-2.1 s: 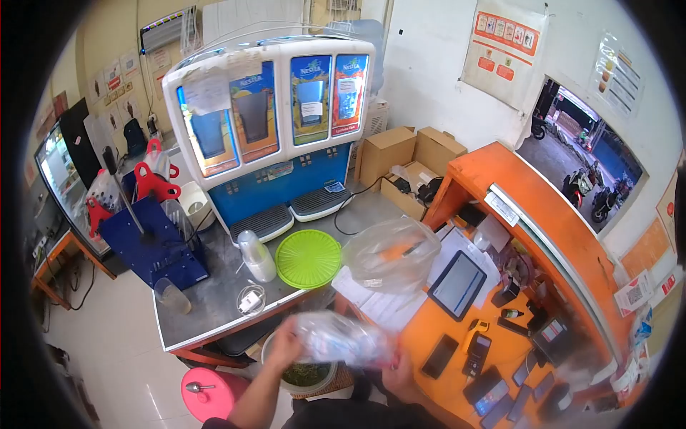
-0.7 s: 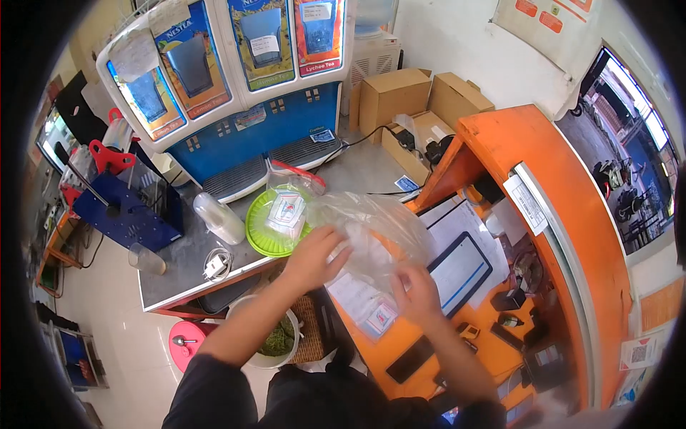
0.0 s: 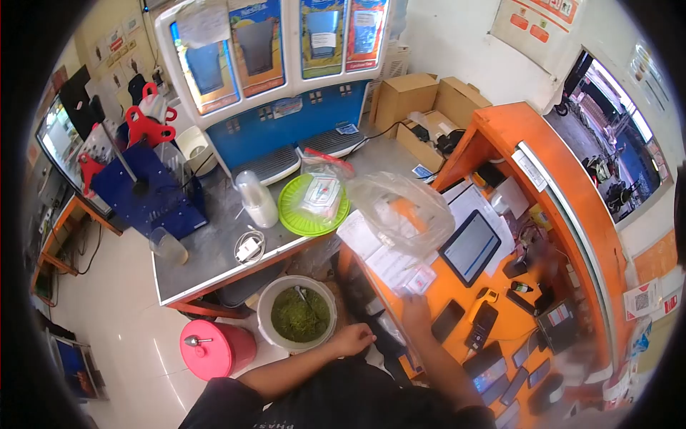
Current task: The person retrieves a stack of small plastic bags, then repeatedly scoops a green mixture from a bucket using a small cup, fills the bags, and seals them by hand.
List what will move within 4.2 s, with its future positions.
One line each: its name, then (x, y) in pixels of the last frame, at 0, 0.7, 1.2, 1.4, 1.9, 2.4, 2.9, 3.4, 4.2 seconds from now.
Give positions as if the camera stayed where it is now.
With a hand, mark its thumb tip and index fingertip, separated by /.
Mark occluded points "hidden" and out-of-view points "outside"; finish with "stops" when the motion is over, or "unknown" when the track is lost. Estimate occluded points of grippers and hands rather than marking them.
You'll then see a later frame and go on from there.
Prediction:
pack of small plastic bags with red label: (416, 282) (356, 328) (368, 324) (370, 330) (392, 316) (401, 315) (409, 287) stops
left hand: (375, 338)/(369, 337) (366, 330)/(374, 336) (373, 337)/(379, 337) (369, 334)/(375, 339) (381, 324)/(378, 327) (400, 319)/(403, 324) (402, 294)/(401, 294) (393, 310)/(391, 310) (285, 332)/(286, 337)
right hand: (407, 305)/(405, 300) (368, 340)/(367, 332) (372, 341)/(375, 339) (374, 338)/(374, 343) (407, 322)/(409, 321) (412, 322)/(412, 317) (412, 299)/(417, 298) (418, 302)/(424, 301) (291, 351)/(286, 343)

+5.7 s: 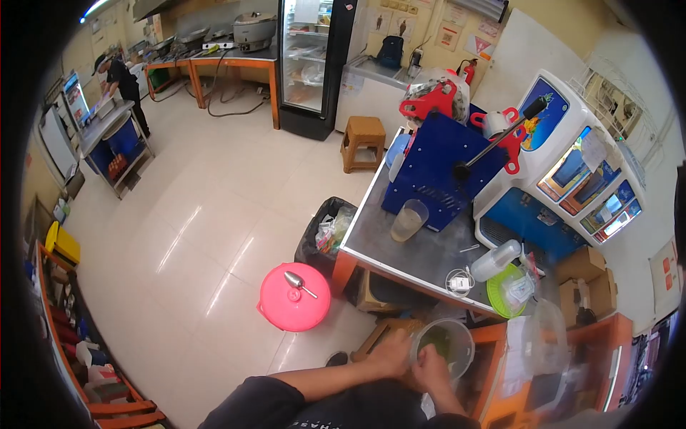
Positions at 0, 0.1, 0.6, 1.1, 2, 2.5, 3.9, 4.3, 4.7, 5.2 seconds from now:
small clear zip bag: hidden hidden hidden (386, 363) (411, 339) (410, 312) (457, 344) (461, 337) (466, 345) (464, 349)
metal spoon: hidden hidden hidden (467, 336) hidden hidden (504, 358) hidden hidden hidden
left hand: (408, 360)/(408, 348) (406, 369)/(413, 354) (408, 371)/(411, 357) (393, 371)/(383, 359) (418, 350)/(408, 338) (408, 325)/(412, 306) (453, 355)/(461, 344) (456, 350)/(466, 340) (459, 353)/(474, 343) (464, 343)/(462, 345)
right hand: (414, 364)/(422, 359) (417, 362)/(425, 356) (409, 373)/(416, 362) (450, 342)/(450, 343) (453, 372)/(450, 374) (426, 362)/(424, 363) (478, 374)/(482, 370) (460, 370)/(462, 370) (466, 347)/(469, 346) (465, 359)/(472, 356)

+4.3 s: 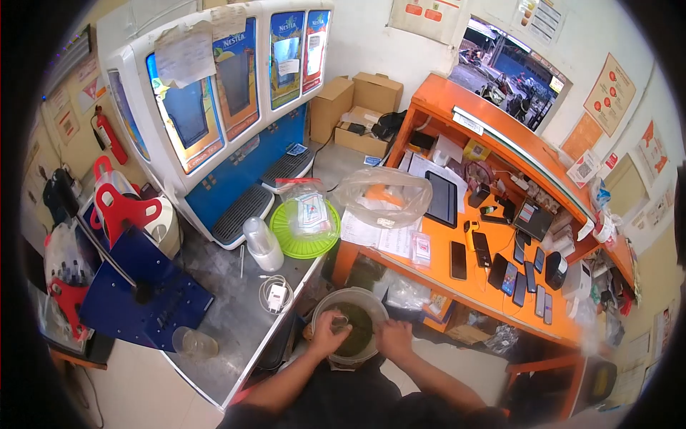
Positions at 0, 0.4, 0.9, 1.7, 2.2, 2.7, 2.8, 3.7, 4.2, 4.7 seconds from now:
small clear zip bag: (339, 324) (350, 326) (354, 329) (372, 286) hidden hidden hidden hidden hidden hidden
left hand: (352, 333)/(343, 318) (356, 333)/(351, 313) (347, 329)/(348, 327) (338, 330)/(328, 319) (334, 342)/(325, 333) (409, 276)/(404, 266) (417, 266)/(413, 256) (424, 261)/(424, 256) (435, 262)/(435, 256) (440, 241)/(444, 249)
right hand: (377, 331)/(378, 326) (352, 330)/(352, 325) (366, 331)/(366, 320) (374, 295)/(371, 298) (416, 269)/(414, 273) (427, 267)/(426, 261) (428, 266)/(428, 261) (436, 259)/(435, 259) (442, 267)/(442, 261) (448, 268)/(447, 264)

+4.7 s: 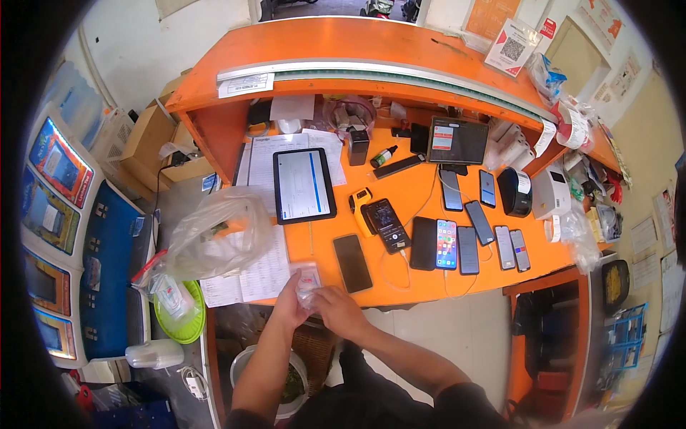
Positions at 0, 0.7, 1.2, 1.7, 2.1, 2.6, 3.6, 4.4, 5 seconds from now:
pack of small plastic bags with red label: (305, 281) (311, 256) (310, 261) stops
small clear zip bag: hidden hidden hidden (313, 301) (308, 323) (300, 349) (283, 365) outside (252, 426)
left hand: (299, 270)/(314, 273) (310, 266)/(300, 253) (314, 310)/(307, 297) (315, 305)/(309, 297) (299, 330)/(310, 335) (288, 350)/(299, 357) (279, 368)/(287, 380) (255, 422)/(261, 425) outside
right hand: (321, 307)/(318, 302) (325, 298)/(322, 289) (321, 302)/(323, 299) (330, 300)/(330, 291) (342, 326)/(346, 314) (400, 254)/(401, 249) (296, 388)/(294, 383) (262, 426)/(267, 427) (254, 427)/(251, 419)

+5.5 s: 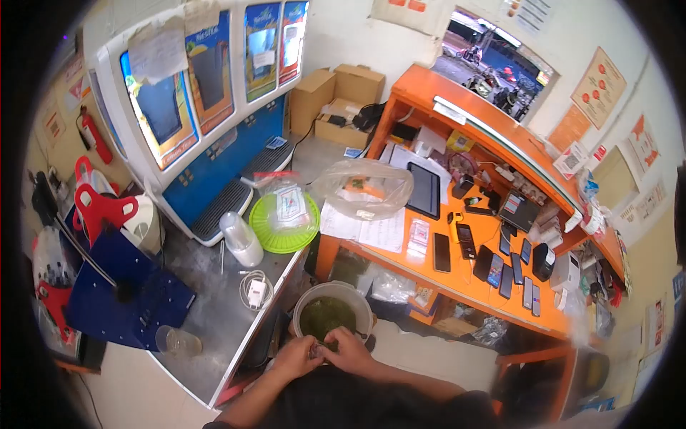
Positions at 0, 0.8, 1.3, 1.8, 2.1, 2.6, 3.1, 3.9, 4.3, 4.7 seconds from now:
small clear zip bag: (317, 350) (268, 372) (275, 372) (288, 346) (311, 329) (328, 311) (322, 319) (328, 330) (331, 336) (332, 337)
metal spoon: hidden hidden (339, 339) (343, 331) (357, 314) (350, 309) hidden hidden hidden hidden
left hand: (323, 361)/(315, 347) (280, 370)/(269, 371) (284, 374)/(274, 374) (300, 354)/(287, 349) (323, 342)/(315, 325) (342, 323)/(336, 308) (338, 328)/(324, 313) (327, 328)/(324, 322) (322, 331)/(323, 328) (325, 333)/(326, 331)
right hand: (321, 351)/(327, 342) (332, 323)/(333, 322) (346, 340)/(342, 340) (347, 334)/(345, 331) (365, 320)/(362, 314) (363, 317)/(358, 308) (357, 328)/(361, 323) (327, 340)/(327, 326) (343, 341)/(344, 334) (341, 337)/(344, 333)

